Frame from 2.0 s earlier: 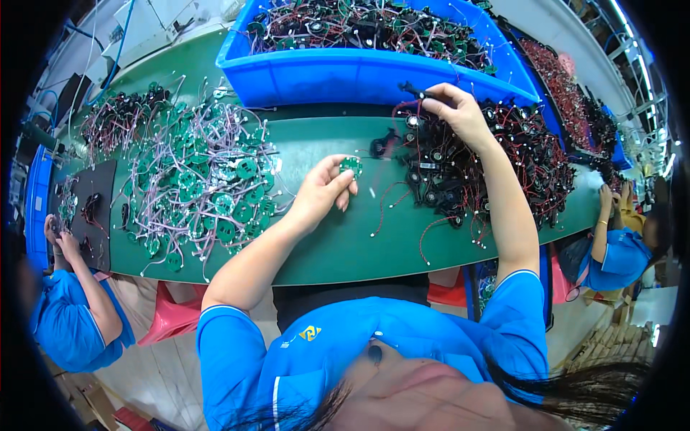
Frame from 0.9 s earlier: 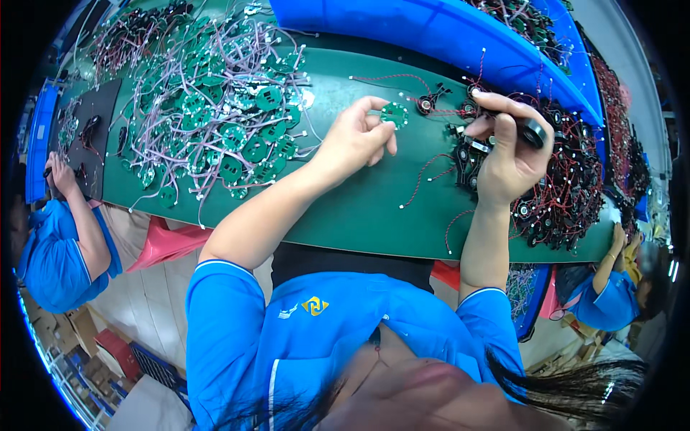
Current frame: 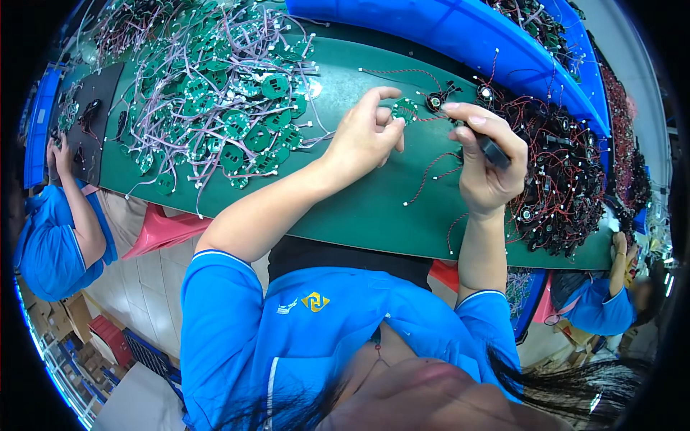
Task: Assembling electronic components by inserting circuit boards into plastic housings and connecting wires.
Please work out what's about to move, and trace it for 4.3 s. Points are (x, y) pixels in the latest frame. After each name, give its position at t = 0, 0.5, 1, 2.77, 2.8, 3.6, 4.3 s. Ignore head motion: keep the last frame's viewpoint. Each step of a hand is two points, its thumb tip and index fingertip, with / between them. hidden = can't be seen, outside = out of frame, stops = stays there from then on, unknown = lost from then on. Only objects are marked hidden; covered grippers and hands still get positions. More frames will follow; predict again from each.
round green circuit board with ribbon wire: (404, 110) (395, 93) (405, 100) (405, 108) (405, 108) (405, 111) (402, 115)
black plastic housing with red wires: (488, 148) (432, 120) (441, 126) (440, 120) (440, 121) (440, 121) (435, 97)
left hand: (400, 125)/(399, 100) (395, 111)/(398, 92) (401, 121)/(403, 97) (399, 133)/(403, 112) (398, 133)/(402, 113) (398, 136)/(402, 115) (389, 118)/(384, 118)
right hand: (450, 134)/(469, 120) (418, 118)/(426, 105) (417, 112)/(429, 110) (416, 105)/(427, 113) (416, 105)/(427, 113) (415, 104)/(426, 111) (410, 119)/(404, 111)

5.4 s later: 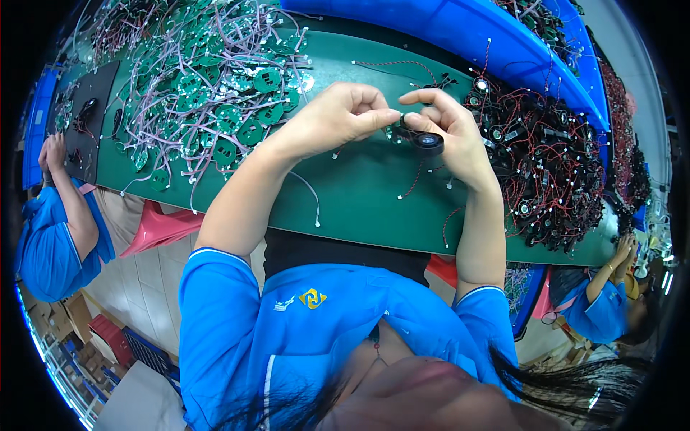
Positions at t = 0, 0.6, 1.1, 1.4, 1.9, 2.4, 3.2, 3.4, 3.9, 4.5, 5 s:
round green circuit board with ribbon wire: (397, 127) (369, 81) (391, 106) (399, 116) (393, 102) (404, 92) hidden hidden hidden hidden hidden
black plastic housing with red wires: (424, 139) (384, 67) (403, 89) (406, 87) (408, 76) (399, 58) hidden hidden hidden hidden hidden
round green circuit board with ribbon wire: hidden hidden hidden hidden hidden hidden hidden hidden hidden (245, 36) (357, 31)
left hand: (391, 116)/(378, 129) (359, 73)/(354, 87) (382, 94)/(374, 108) (391, 102)/(385, 118) (386, 91)/(384, 103) (390, 87)/(388, 94) outside outside (264, 79)/(260, 69) (256, 32)/(248, 26) (354, 41)/(361, 38)
right hand: (411, 118)/(407, 122) (449, 97)/(439, 100) (430, 108)/(428, 103) (428, 105)/(430, 98) (412, 108)/(411, 101) (420, 105)/(422, 85) (387, 113)/(391, 92) (384, 112)/(387, 91) (387, 114)/(385, 99) (389, 113)/(385, 104) (443, 89)/(442, 75)

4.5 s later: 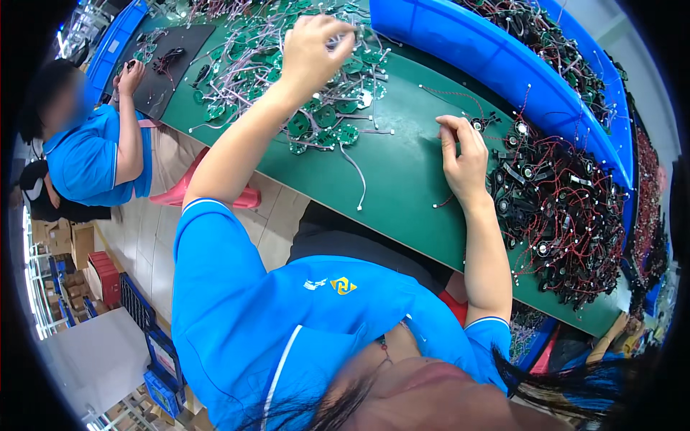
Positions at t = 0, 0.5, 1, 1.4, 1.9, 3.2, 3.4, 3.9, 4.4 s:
round green circuit board with ribbon wire: (343, 39) (431, 57) (435, 101) (442, 93) (444, 103) (433, 86) (428, 83) (433, 91) (448, 140)
black plastic housing with red wires: (480, 124) (480, 124) (473, 127) (475, 127) (503, 114) (457, 91) (454, 89) (507, 126) (539, 137)
left hand: (352, 39)/(347, 32) (427, 63)/(432, 64) (441, 113)/(447, 108) (437, 108)/(443, 105) (442, 114)/(450, 118) (437, 92)/(450, 102) (430, 88)/(445, 97) (437, 95)/(445, 99) (446, 148)/(453, 141)
right hand: (442, 132)/(440, 124) (489, 123)/(490, 110) (483, 132)/(482, 115) (486, 133)/(482, 112) (502, 120)/(502, 108) (445, 134)/(449, 124) (466, 122)/(470, 115) (492, 121)/(488, 115) (537, 134)/(533, 121)

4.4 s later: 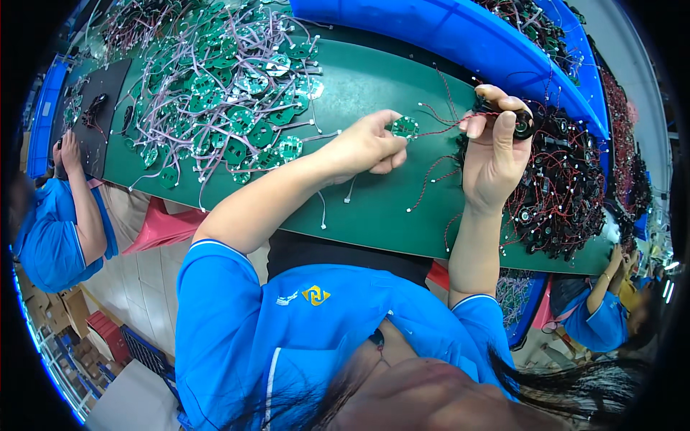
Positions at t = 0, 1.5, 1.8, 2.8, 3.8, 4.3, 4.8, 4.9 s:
round green circuit board with ribbon wire: (404, 127) (399, 126) (396, 121) (382, 91) (397, 99) (395, 106) (395, 111) (394, 112)
black plastic housing with red wires: (514, 121) (461, 132) (450, 140) (440, 117) (433, 127) stops
left hand: (403, 138)/(409, 126) (398, 142)/(403, 124) (399, 136)/(399, 119) (390, 110)/(396, 88) (388, 112)/(400, 102) (390, 120)/(403, 107) (390, 129)/(404, 110) (389, 129)/(403, 110)
right hand: (510, 115)/(504, 99) (446, 139)/(438, 125) (428, 149)/(427, 135) (415, 116)/(419, 105) (413, 111)/(421, 107) (409, 118)/(414, 117) stops

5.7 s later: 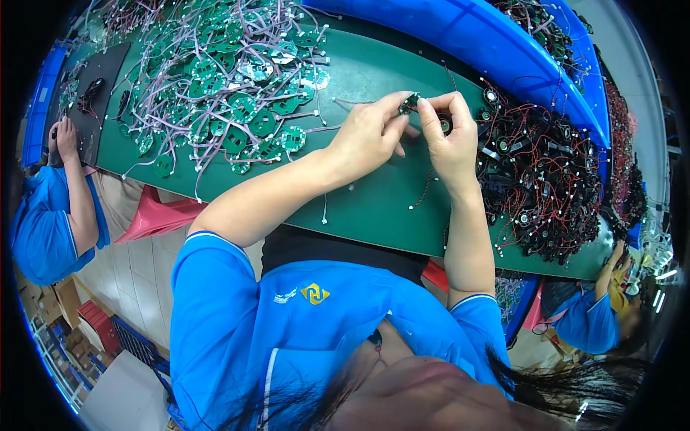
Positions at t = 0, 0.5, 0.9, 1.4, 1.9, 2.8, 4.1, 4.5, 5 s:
round green circuit board with ribbon wire: (409, 103) (406, 104) (397, 80) (412, 120) (393, 86) (402, 97) (396, 94) (353, 58) (416, 30)
black plastic housing with red wires: (441, 122) (434, 123) (431, 82) (442, 130) (413, 79) (418, 76) (396, 63) (407, 32) outside
left hand: (401, 124)/(413, 103) (399, 127)/(407, 103) (399, 103)/(403, 92) (401, 118)/(392, 129) (388, 79)/(385, 91) (394, 87)/(392, 97) (382, 90)/(389, 94) (339, 54)/(352, 55) (397, 12)/(409, 17)
right hand: (421, 107)/(426, 111) (415, 106)/(424, 111) (434, 96)/(435, 93) (421, 112)/(414, 118) (413, 117)/(405, 125) (448, 100)/(448, 97) (407, 111)/(408, 86) (394, 110)/(408, 97) (373, 116)/(381, 106)

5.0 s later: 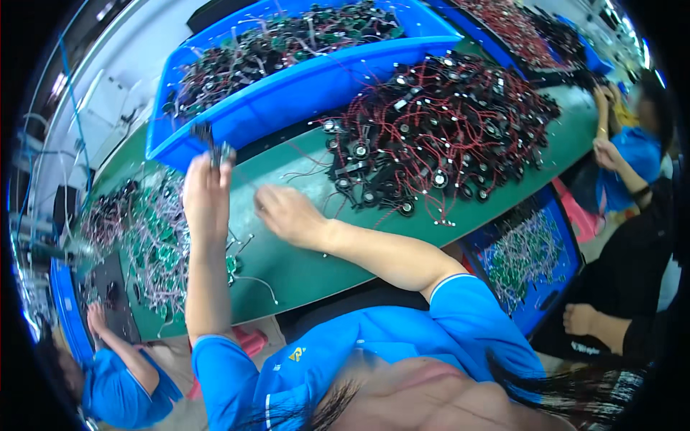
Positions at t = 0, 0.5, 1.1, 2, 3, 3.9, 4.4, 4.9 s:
black plastic housing with red wires: hidden hidden hidden (292, 111) (299, 139) (337, 127) (339, 119) (452, 61)
left hand: (206, 159)/(213, 155) (325, 10)/outside (383, 86)/(387, 74) (302, 117)/(302, 104) (294, 192)/(302, 179) (212, 205)/(197, 205) (191, 206)/(186, 204) (296, 189)/(302, 175)
right hand: (261, 218)/(258, 209) (268, 208)/(263, 202) (272, 226)/(268, 224) (348, 174)/(344, 162) (303, 132)/(286, 135) (320, 132)/(323, 122) (326, 123)/(329, 110) (431, 51)/(440, 45)

